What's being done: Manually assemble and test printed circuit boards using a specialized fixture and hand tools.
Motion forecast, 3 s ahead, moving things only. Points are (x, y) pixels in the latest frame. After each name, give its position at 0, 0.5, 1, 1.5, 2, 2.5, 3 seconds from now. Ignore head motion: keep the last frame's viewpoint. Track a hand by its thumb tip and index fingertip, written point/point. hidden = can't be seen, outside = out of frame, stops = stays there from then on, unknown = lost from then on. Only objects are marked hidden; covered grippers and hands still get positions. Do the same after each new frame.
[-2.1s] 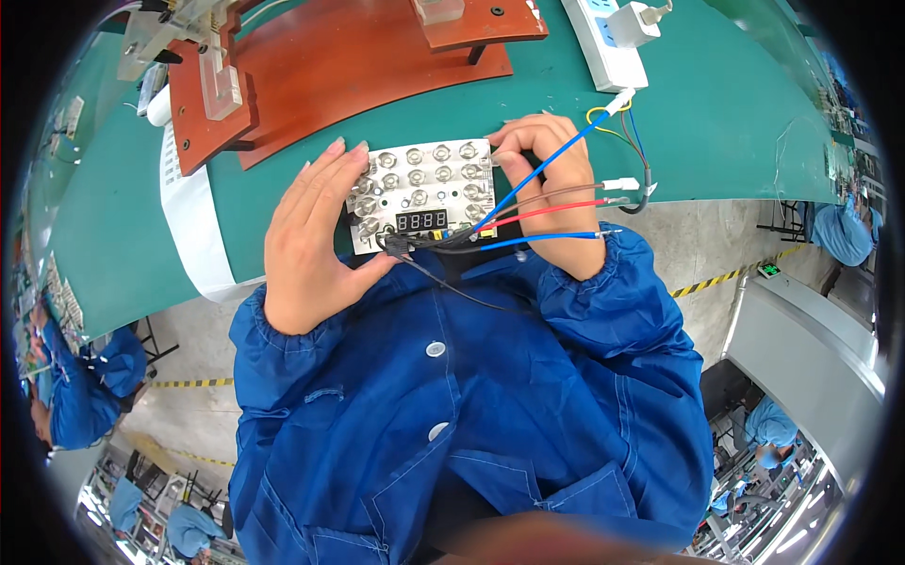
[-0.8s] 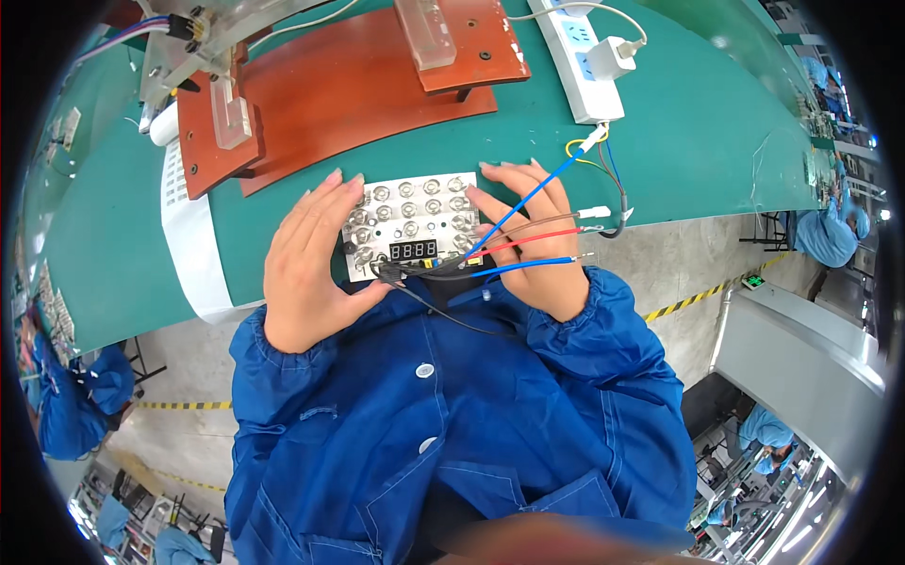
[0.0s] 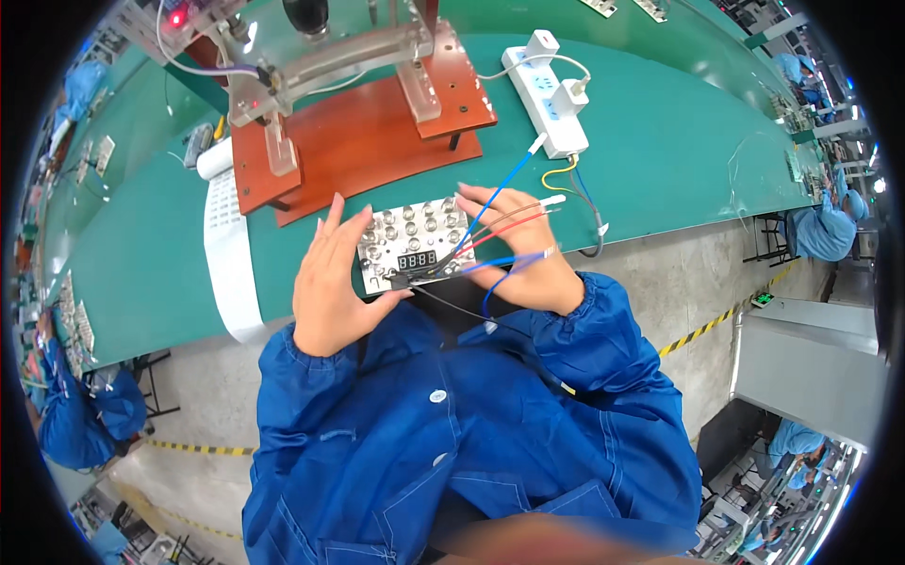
white circuit board with display and wires: (416, 244) (536, 164) (544, 7) outside stops
white circuit board with display and wires: (600, 6) (600, 6) (600, 6) outside outside hidden (423, 426)
left hand: (398, 292)/(368, 211) (359, 275)/(345, 236) (324, 284)/(322, 262) (309, 289)/(311, 268) (324, 279)/(321, 259) (356, 284)/(337, 253) (388, 276)/(457, 242)
right hand: (470, 270)/(459, 205) (556, 209)/(599, 128) (528, 18)/(562, 13) (564, 6)/outside (583, 10)/(583, 6) (719, 35)/(704, 27) (507, 272)/(476, 243)

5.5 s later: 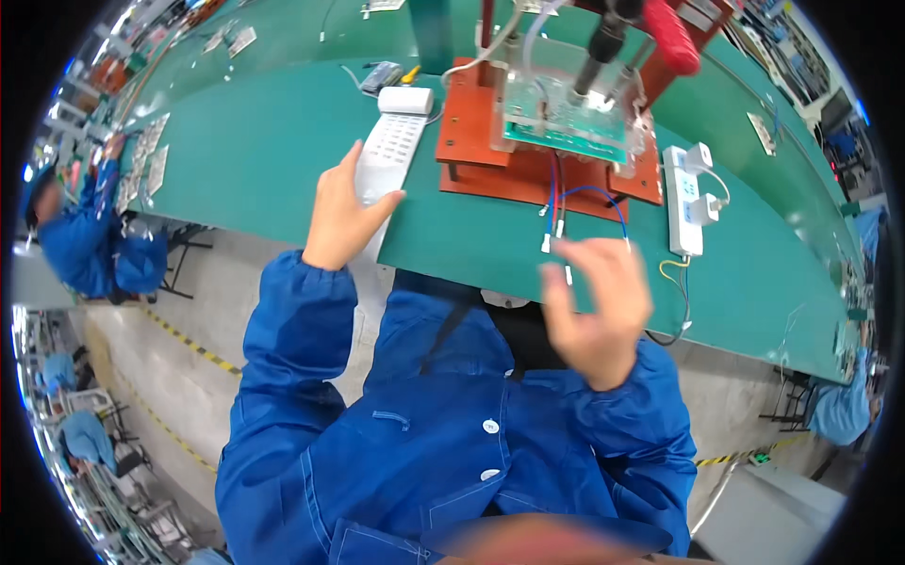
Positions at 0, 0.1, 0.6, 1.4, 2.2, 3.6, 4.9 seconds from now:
left hand: (384, 193)/(350, 145) (395, 180)/(366, 132) (392, 181)/(377, 130) (470, 263)/(480, 246) (486, 267)/(496, 260) (488, 259)/(492, 255) (464, 255)/(468, 253)
right hand: (552, 268)/(564, 239) (450, 258)/(443, 236) (391, 162)/(382, 152) (587, 199)/(595, 169) (623, 67)/outside unknown

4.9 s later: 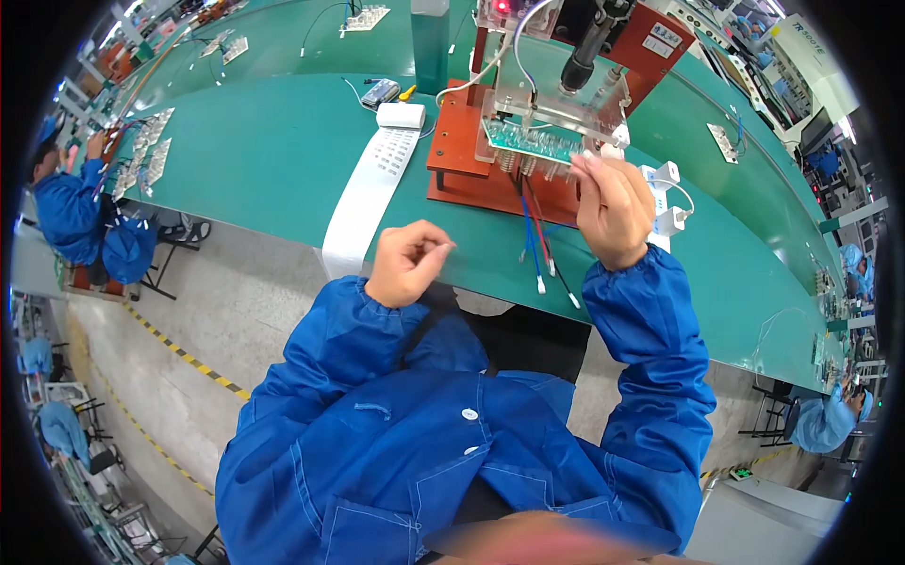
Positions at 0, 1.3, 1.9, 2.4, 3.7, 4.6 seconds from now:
white circuit board with display and wires: (537, 143) (519, 278) (522, 276) (520, 275) (626, 265) (630, 297)
left hand: (446, 254)/(449, 252) (487, 313)/(509, 239) (487, 309)/(510, 240) (490, 308)/(508, 234) (453, 257)/(459, 227) (453, 256)/(457, 229)
right hand: (584, 168)/(590, 154) (556, 282)/(558, 279) (560, 298)/(562, 280) (534, 317)/(556, 256) (632, 323)/(652, 248) (646, 354)/(646, 272)

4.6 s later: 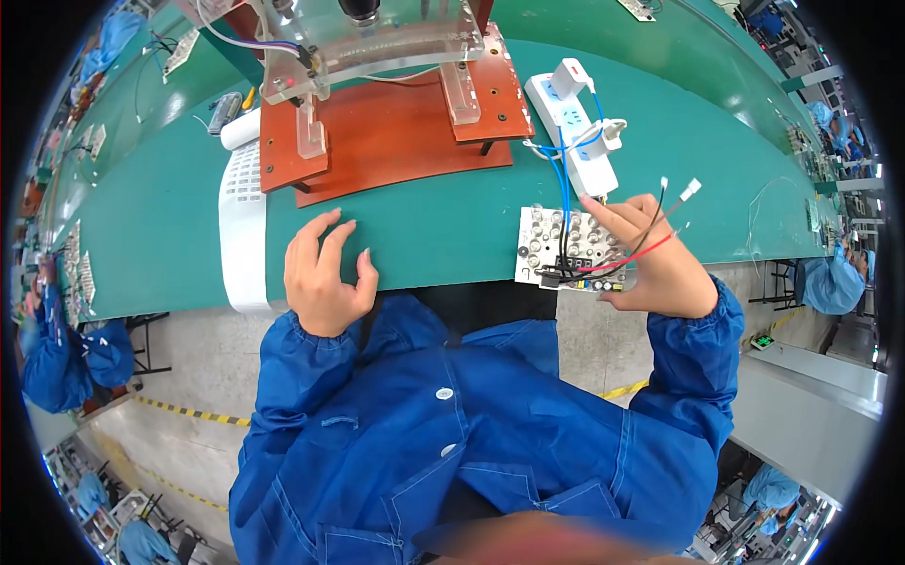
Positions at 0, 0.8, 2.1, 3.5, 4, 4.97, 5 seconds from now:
white circuit board with display and wires: (571, 249) (670, 54) outside outside outside hidden hidden
white circuit board with display and wires: (636, 8) (636, 8) (636, 8) outside (574, 6) (547, 328) (539, 338)
white power strip: (571, 137) (571, 137) (580, 142) (584, 91) stops
left hand: (357, 256)/(348, 227) (354, 257)/(344, 230) (341, 269)/(332, 243) (324, 298)/(324, 276) (335, 283)/(336, 263) (460, 295)/(560, 315) (475, 300)/(571, 313)
right hand: (618, 292)/(590, 199) (658, 101)/(692, 68) (566, 128)/(528, 99) (583, 5)/outside (602, 22)/(594, 8) (648, 223)/(612, 163) (624, 230)/(584, 176)

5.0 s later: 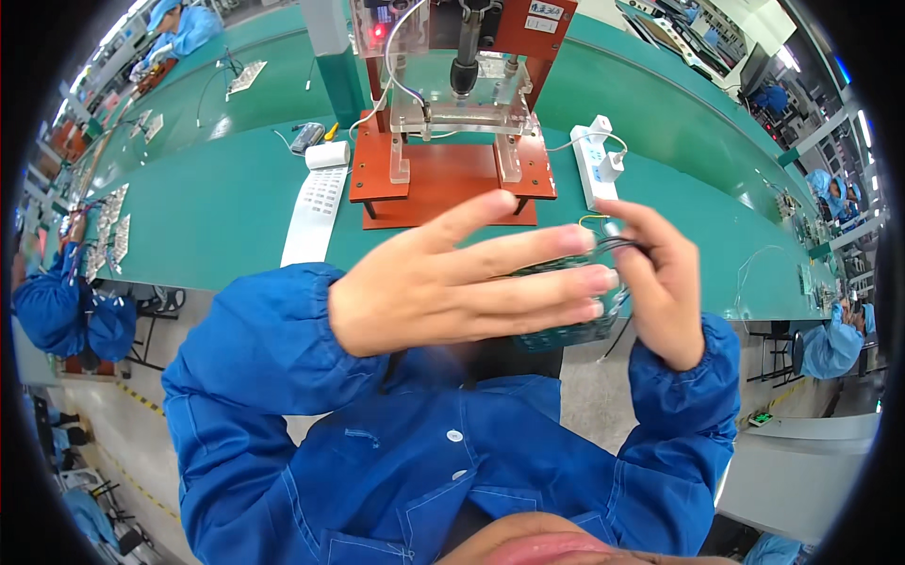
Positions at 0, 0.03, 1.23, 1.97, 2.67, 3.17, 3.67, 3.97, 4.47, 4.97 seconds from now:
white circuit board with display and wires: (566, 299) (561, 311) (479, 311) (450, 152) (454, 149) stops
left hand: (504, 283)/(575, 285) (513, 290)/(582, 291) (454, 353)/(460, 257) (318, 114)/(302, 75) unknown
right hand: (634, 245)/(609, 206) (618, 252)/(591, 215) (448, 379)/(446, 300) (424, 167)/(424, 176) (437, 160)/(434, 162) (444, 161)/(440, 168) (395, 274)/(392, 255) (330, 235)/(324, 220) (325, 217)/(324, 212) (422, 281)/(425, 278)

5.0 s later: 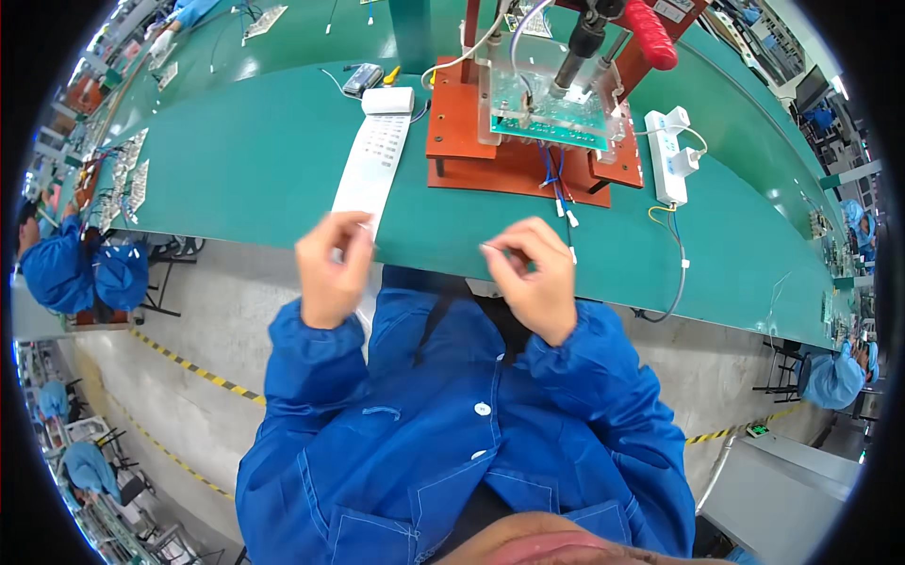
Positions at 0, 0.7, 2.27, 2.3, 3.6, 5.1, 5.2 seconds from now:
white circuit board with display and wires: (550, 119) (550, 119) (547, 116) (547, 117) (527, 264) (608, 244) (701, 200)
left hand: (367, 230)/(367, 219) (473, 260)/(476, 246) (474, 252)/(474, 245) (473, 251)/(473, 247) (503, 308)/(519, 226) (486, 288)/(509, 207) (492, 285)/(519, 211)
right hand: (488, 252)/(493, 249) (650, 152)/(684, 129) (587, 138)/(586, 129) (591, 138)/(592, 131) (573, 256)/(579, 252) (613, 300)/(666, 241) (688, 249)/(746, 225)

